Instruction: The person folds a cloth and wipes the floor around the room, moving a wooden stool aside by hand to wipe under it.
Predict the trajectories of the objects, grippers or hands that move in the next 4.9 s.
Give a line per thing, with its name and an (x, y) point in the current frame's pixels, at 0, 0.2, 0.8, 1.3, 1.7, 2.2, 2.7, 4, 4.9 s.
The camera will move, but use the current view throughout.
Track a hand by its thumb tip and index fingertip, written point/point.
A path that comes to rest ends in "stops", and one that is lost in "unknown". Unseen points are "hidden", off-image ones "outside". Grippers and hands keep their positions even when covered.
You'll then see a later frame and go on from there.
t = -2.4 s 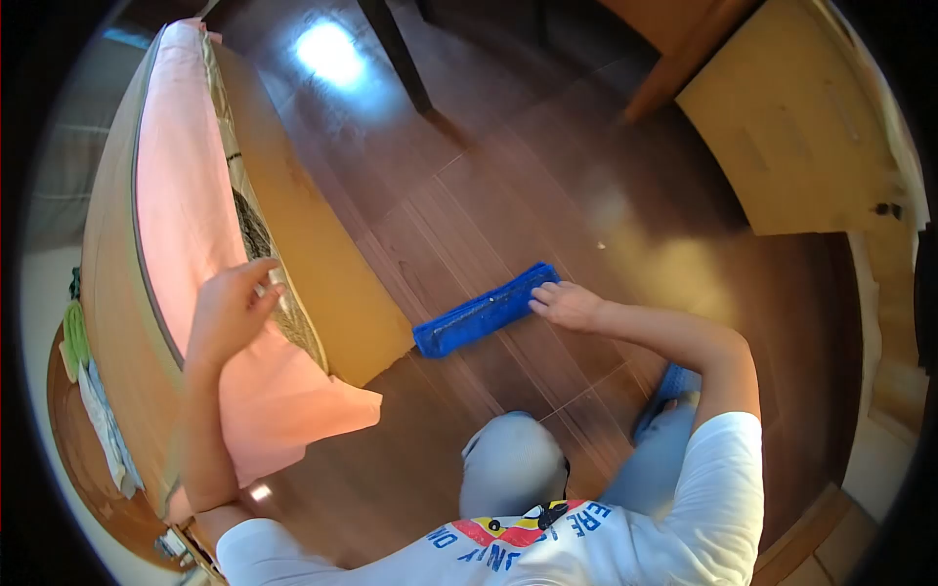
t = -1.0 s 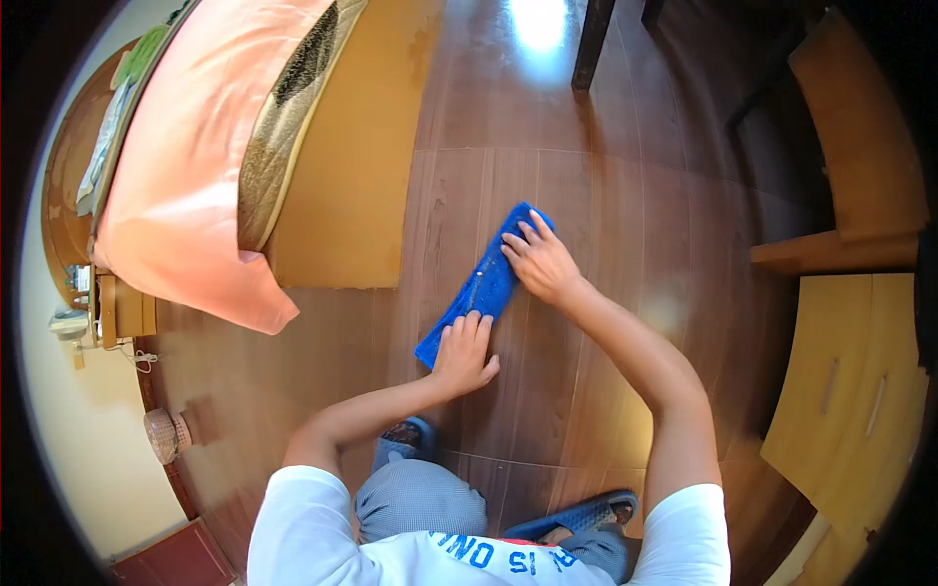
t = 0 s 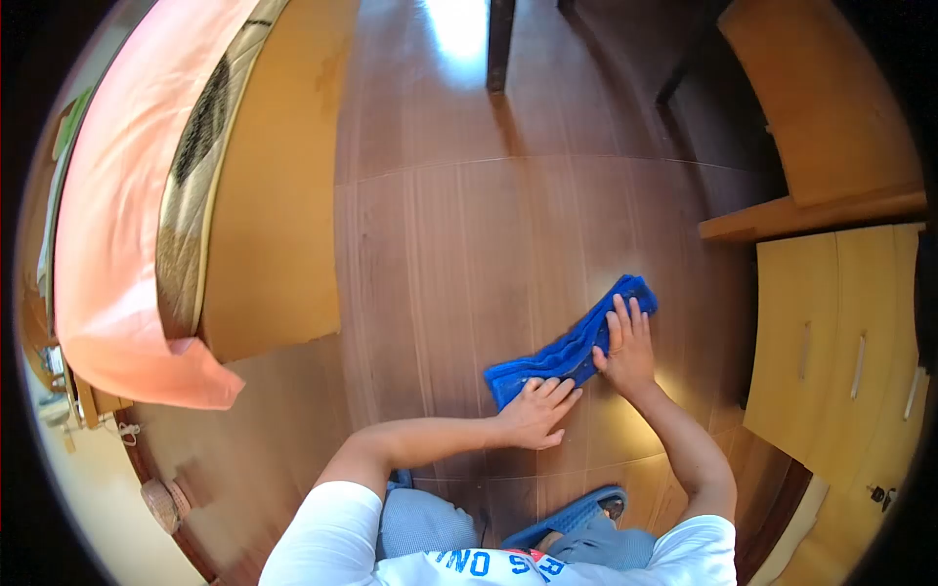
blue folded cloth: (572, 349) (582, 320) (607, 213) (637, 171) (614, 295) (629, 371) (684, 318) (703, 353) (654, 391)
left hand: (560, 431)/(578, 390) (562, 406)/(586, 372) (608, 304)/(617, 258) (605, 238)/(627, 213) (555, 375)/(592, 347) (568, 453)/(601, 416) (647, 383)/(676, 352) (657, 350)/(675, 353) (636, 366)/(661, 375)
right hand: (596, 351)/(611, 313) (597, 316)/(606, 279) (614, 190)/(619, 157) (641, 168)/(658, 147) (616, 299)/(639, 268) (637, 371)/(667, 346) (678, 305)/(713, 270) (717, 396)/(735, 373) (633, 458)/(644, 439)

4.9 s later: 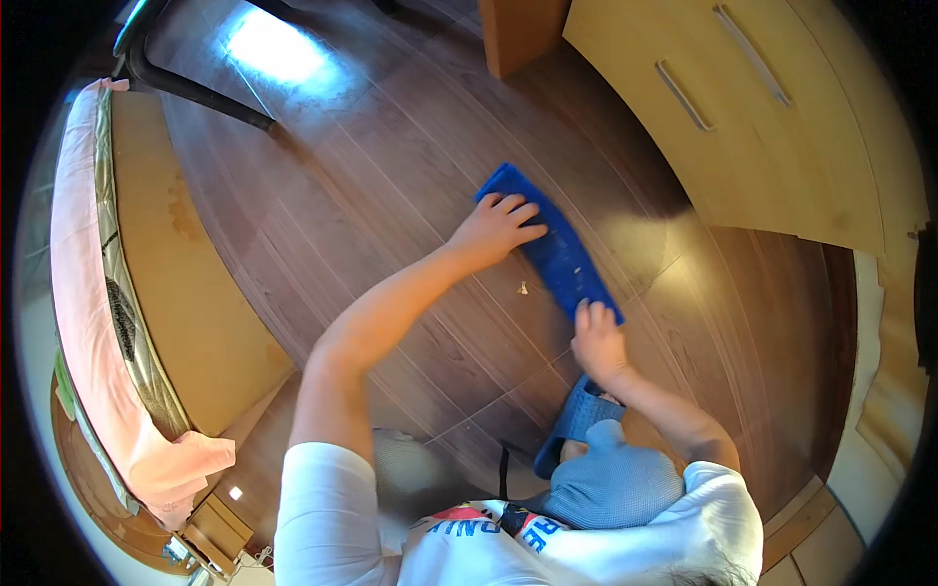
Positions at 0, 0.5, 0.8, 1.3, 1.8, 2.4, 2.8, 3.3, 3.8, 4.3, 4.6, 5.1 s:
blue folded cloth: (554, 249) (452, 350) (452, 350) (486, 353) (521, 321) (471, 316) (421, 387) (427, 402) (444, 404) (446, 403) (441, 405) (432, 404)
small white scrap of debris: (522, 289) (522, 289) (522, 289) (522, 289) (522, 289) (522, 289) (522, 289) (522, 289) (471, 343) hidden hidden hidden
left hand: (510, 239)/(543, 230) (400, 356)/(429, 346) (409, 344)/(430, 339) (408, 321)/(425, 309) (476, 277)/(489, 272) (428, 311)/(446, 302) (379, 397)/(387, 390) (382, 417)/(389, 410) (383, 419)/(388, 412) (386, 418)/(388, 412) (385, 425)/(387, 415) (377, 477)/(376, 459)
right hand: (586, 327)/(586, 301) (504, 406)/(497, 392) (507, 409)/(497, 392) (529, 382)/(501, 359) (564, 369)/(547, 337) (511, 382)/(494, 342) (471, 415)/(443, 398) (469, 421)/(447, 410) (471, 347)/(470, 342) (480, 348)/(477, 345) (572, 296)/(574, 284) (589, 265)/(593, 261)

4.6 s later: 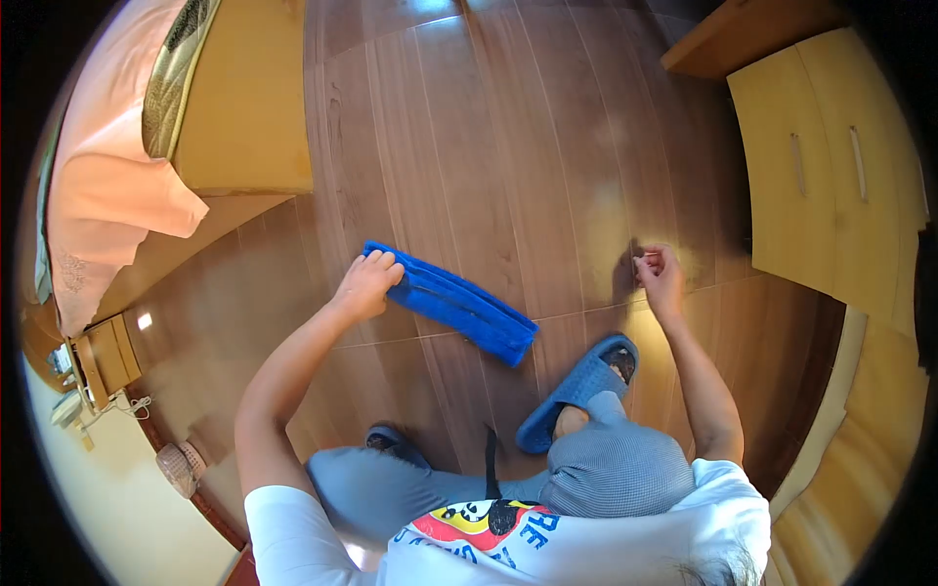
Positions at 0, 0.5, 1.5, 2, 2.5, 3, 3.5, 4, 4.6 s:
left hand: (381, 294)/(393, 282) (341, 348)/(355, 325) (354, 386)/(350, 369) (364, 332)/(398, 335) (403, 349)/(414, 348) (431, 347)/(440, 347) (423, 350)/(433, 349) (424, 353)/(435, 353) (437, 333)/(463, 333)
right hand: (637, 259)/(643, 251) (650, 249)/(654, 247) (619, 238)/(629, 240) (382, 353)/(373, 349) (639, 238)/(641, 226) (648, 253)/(652, 251) (651, 249)/(652, 251) (645, 252)/(651, 252) (457, 338)/(457, 341)

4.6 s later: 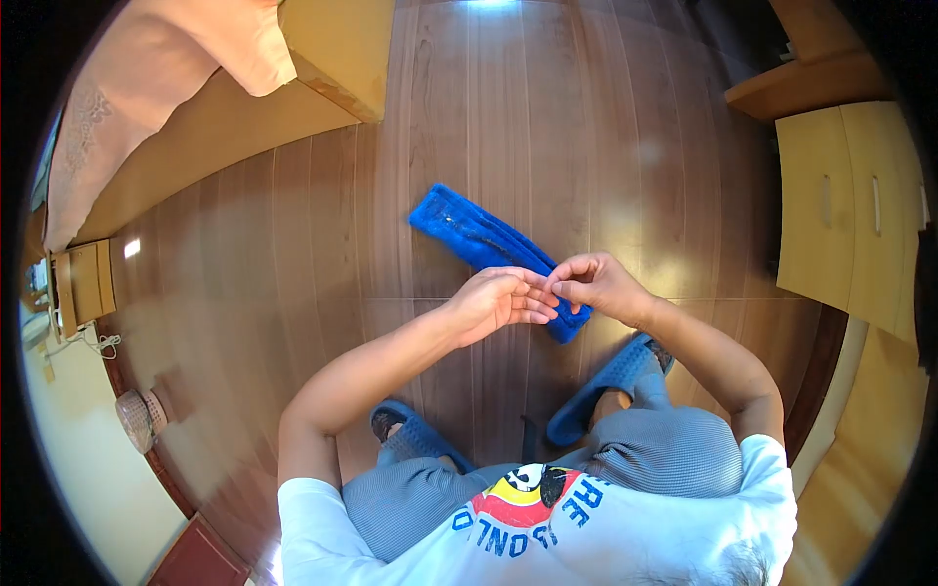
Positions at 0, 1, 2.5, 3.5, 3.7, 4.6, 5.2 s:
blue folded cloth: (495, 253) (502, 258) (539, 232) (309, 285) (273, 288) (264, 284) (197, 309)
left hand: (526, 281)/(550, 286) (448, 317)/(462, 340) (350, 277)/(359, 296) (243, 311)/(249, 322) (228, 383)/(241, 394) (255, 422)/(263, 434) (254, 422)/(261, 436)
right hand: (552, 286)/(549, 291) (478, 298)/(435, 247) (528, 257)/(482, 255) (273, 293)/(256, 258) (239, 296)/(221, 267) (249, 317)/(214, 276) (188, 332)/(165, 304)

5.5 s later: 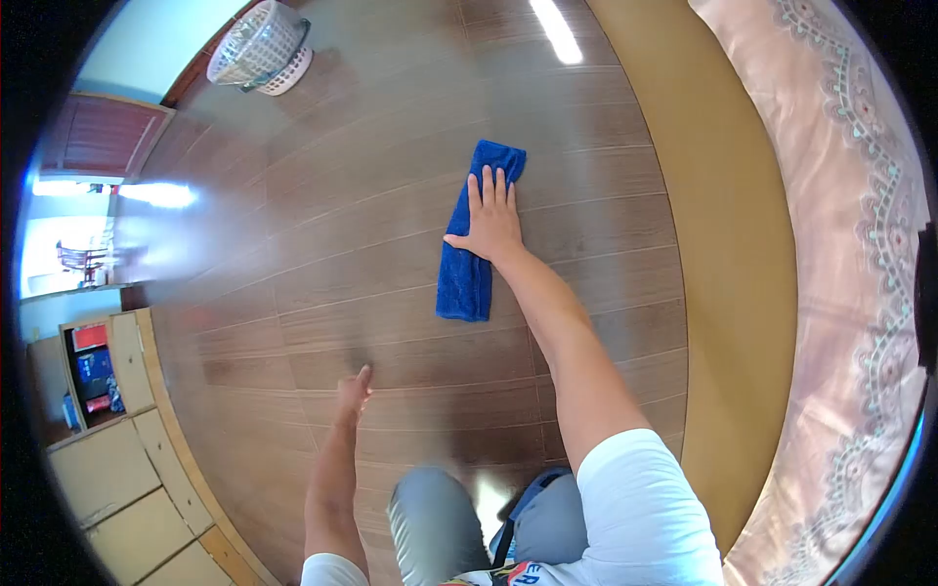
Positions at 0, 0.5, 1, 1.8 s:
blue folded cloth: (476, 231) (477, 230) (562, 331) (543, 302)
left hand: (366, 364)/(368, 389) (228, 457)/(230, 481) (316, 332)/(315, 359) (382, 286)/(376, 317)
right hand: (449, 238)/(476, 173) (451, 239)/(476, 173) (541, 343)/(579, 290) (531, 303)/(555, 245)

